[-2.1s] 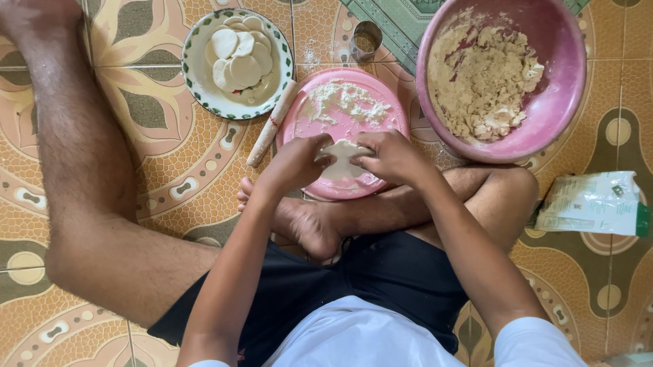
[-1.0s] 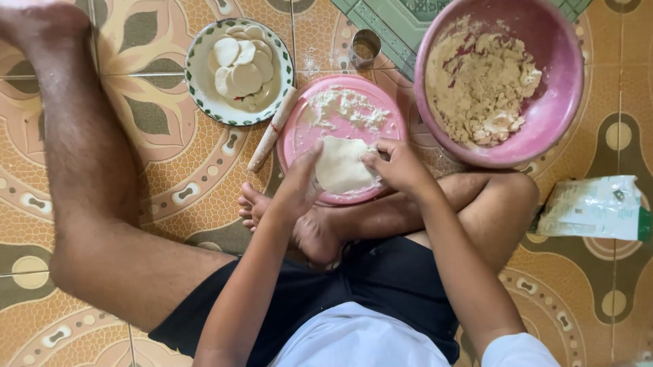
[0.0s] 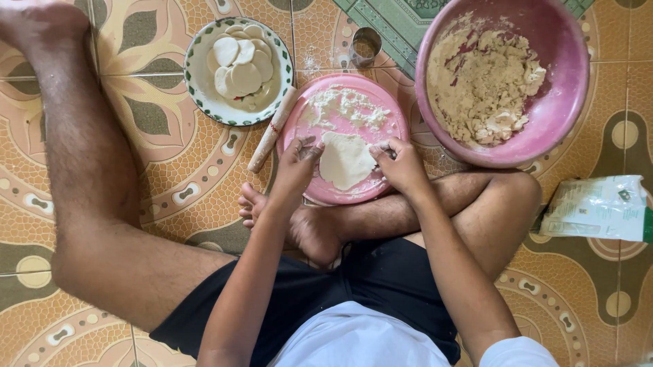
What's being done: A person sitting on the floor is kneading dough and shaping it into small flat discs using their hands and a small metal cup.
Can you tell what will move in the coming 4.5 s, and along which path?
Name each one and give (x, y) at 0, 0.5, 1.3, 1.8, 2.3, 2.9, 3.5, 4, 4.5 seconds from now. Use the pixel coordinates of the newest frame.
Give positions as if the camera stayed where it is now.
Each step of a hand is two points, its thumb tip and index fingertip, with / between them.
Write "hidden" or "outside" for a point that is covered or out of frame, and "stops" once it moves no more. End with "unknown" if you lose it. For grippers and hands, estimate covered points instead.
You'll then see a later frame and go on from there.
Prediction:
small metal cup: (364, 46) (364, 46) (365, 41) (365, 84) (360, 152) (357, 154) (355, 151) (369, 125) (363, 36)
left hand: (319, 146)/(312, 138) (340, 166)/(335, 144) (340, 155)/(324, 130) (333, 154)/(324, 134) (334, 151)/(323, 134) (349, 151)/(344, 141) (347, 147)/(343, 143) (335, 134)/(333, 131) (345, 134)/(343, 130)
right hand: (368, 155)/(366, 156) (376, 151)/(382, 145) (353, 61)/(386, 24) (349, 102)/(374, 72) (346, 169)/(366, 134) (348, 164)/(363, 133) (347, 166)/(363, 133) (356, 144)/(379, 107) (354, 51)/(376, 18)

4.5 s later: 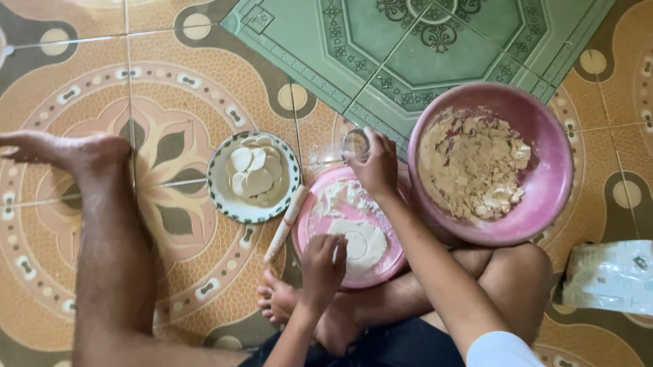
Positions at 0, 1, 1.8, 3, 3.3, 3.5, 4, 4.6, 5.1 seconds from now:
flattened piece of white dough: (361, 245) (351, 240) (357, 256) (368, 281) (373, 272) (374, 264) (364, 269) stops
left hand: (344, 242)/(342, 238) (339, 234)/(328, 219) (341, 248)/(340, 245) (370, 310)/(371, 288) (378, 289)/(364, 272) (364, 283)/(358, 261) (357, 276)/(356, 260) (369, 279)/(362, 259) (370, 282)/(366, 274)
right hand: (349, 155)/(367, 127) (362, 247)/(366, 216) (367, 245)/(368, 238) (366, 296)/(375, 253) (371, 287)/(376, 275) (372, 276)/(378, 266) (364, 292)/(374, 263) (373, 285)/(373, 277) (373, 286)/(374, 273)

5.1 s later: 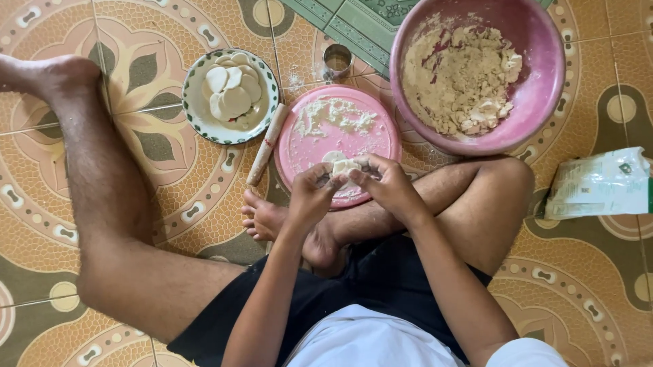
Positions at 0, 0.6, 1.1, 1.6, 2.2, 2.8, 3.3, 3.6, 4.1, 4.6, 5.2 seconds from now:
flattened piece of white dough: (346, 169) (353, 161) (439, 118) (484, 113) (475, 116) (485, 100) stops
small round dough disc: (334, 159) (334, 159) (334, 159) (334, 159) (334, 159) (334, 159) (349, 153) (349, 161) (348, 167) (337, 162) (261, 116)
left hand: (348, 178)/(344, 172) (353, 171)/(353, 171) (465, 124)/(449, 113) (514, 112)/(505, 97) (497, 99)/(501, 78) (346, 133)/(345, 127) (337, 153)/(335, 143) (337, 158)/(334, 148) (337, 155)/(335, 147) (328, 163)/(324, 152) (252, 118)/(248, 112)
right hand: (348, 174)/(350, 168) (359, 158)/(361, 163) (456, 113)/(458, 117) (524, 104)/(522, 97) (503, 104)/(521, 92) (358, 154)/(361, 131) (351, 162)/(346, 131) (353, 160)/(359, 152) (352, 172)/(353, 169) (347, 160)/(344, 154) (262, 106)/(266, 105)

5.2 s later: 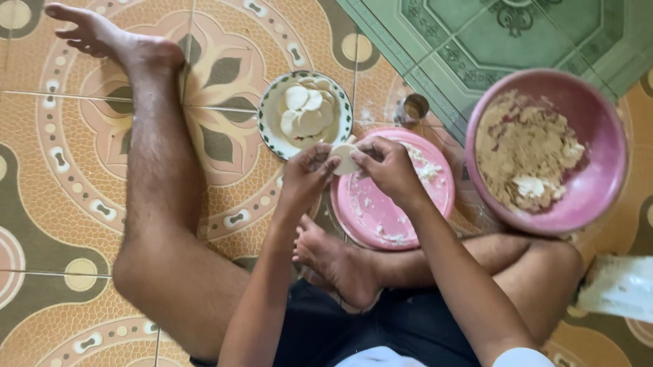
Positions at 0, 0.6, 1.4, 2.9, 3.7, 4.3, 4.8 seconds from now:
flattened piece of white dough: (530, 187) (530, 187) (530, 187) (524, 200) (547, 177) (540, 181) (533, 133)
small round dough disc: (344, 159) (298, 99) (326, 106) stops
left hand: (341, 161)/(335, 153) (291, 100)/(285, 91) (374, 108)/(372, 108) (552, 164)/(547, 163) (567, 179)/(561, 175) (570, 178)/(561, 177) (567, 128)/(561, 132)
right hand: (353, 153)/(354, 152) (306, 101)/(309, 102) (369, 112)/(368, 122) (532, 205)/(546, 182) (564, 184)/(568, 183) (559, 182)/(563, 192) (561, 175)/(568, 167)

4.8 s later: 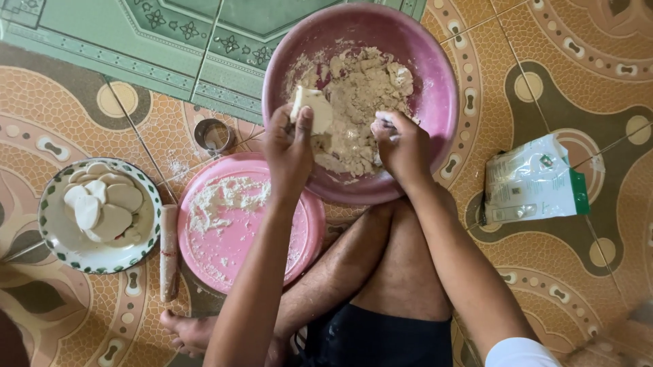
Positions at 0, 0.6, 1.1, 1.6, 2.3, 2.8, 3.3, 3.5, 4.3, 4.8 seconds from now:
flattened piece of white dough: (312, 110) (295, 110) (292, 114) (288, 114) (280, 112) (287, 115) (292, 116) stops
left hand: (310, 109)/(314, 112) (296, 109)/(296, 109) (290, 112)/(291, 114) (288, 111)/(291, 114) (280, 109)/(285, 118) (286, 115)/(282, 112) (294, 110)/(295, 117) (295, 109)/(298, 115) (300, 108)/(304, 113) (297, 106)/(300, 108)
right hand: (373, 128)/(375, 116) (339, 154)/(336, 137) (334, 148)/(337, 142) (330, 141)/(324, 134) (317, 136)/(318, 134) (319, 143)/(320, 138) (327, 147)/(328, 147) (328, 144)/(332, 149) (345, 148)/(341, 144) (339, 154)/(340, 153)

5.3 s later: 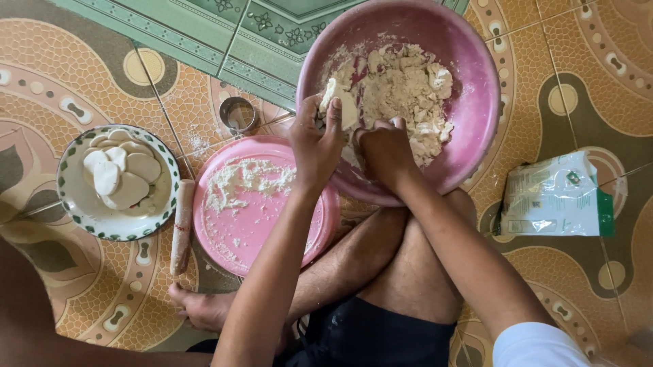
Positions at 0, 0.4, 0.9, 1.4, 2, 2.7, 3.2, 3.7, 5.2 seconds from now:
flattened piece of white dough: (341, 103) (340, 103) (345, 106) (347, 106) (345, 105) (357, 109) (362, 111) (356, 110) (367, 128)
small crumbly lump of dough: hidden hidden (387, 114) (386, 123) (387, 116) (389, 106) (380, 115) (387, 127) (378, 122)
left hand: (339, 97)/(340, 105) (340, 96)/(340, 103) (349, 104)/(347, 105) (350, 101)/(346, 104) (348, 103)/(345, 107) (358, 115)/(357, 114) (368, 126)/(349, 104) (361, 122)/(347, 105) (361, 130)/(360, 121)
right hand: (371, 163)/(365, 150) (362, 161)/(365, 157) (390, 115)/(390, 111) (361, 126)/(368, 92) (364, 142)/(358, 133) (405, 115)/(402, 98) (371, 125)/(377, 113) (381, 124)/(378, 122) (373, 133)/(377, 119)

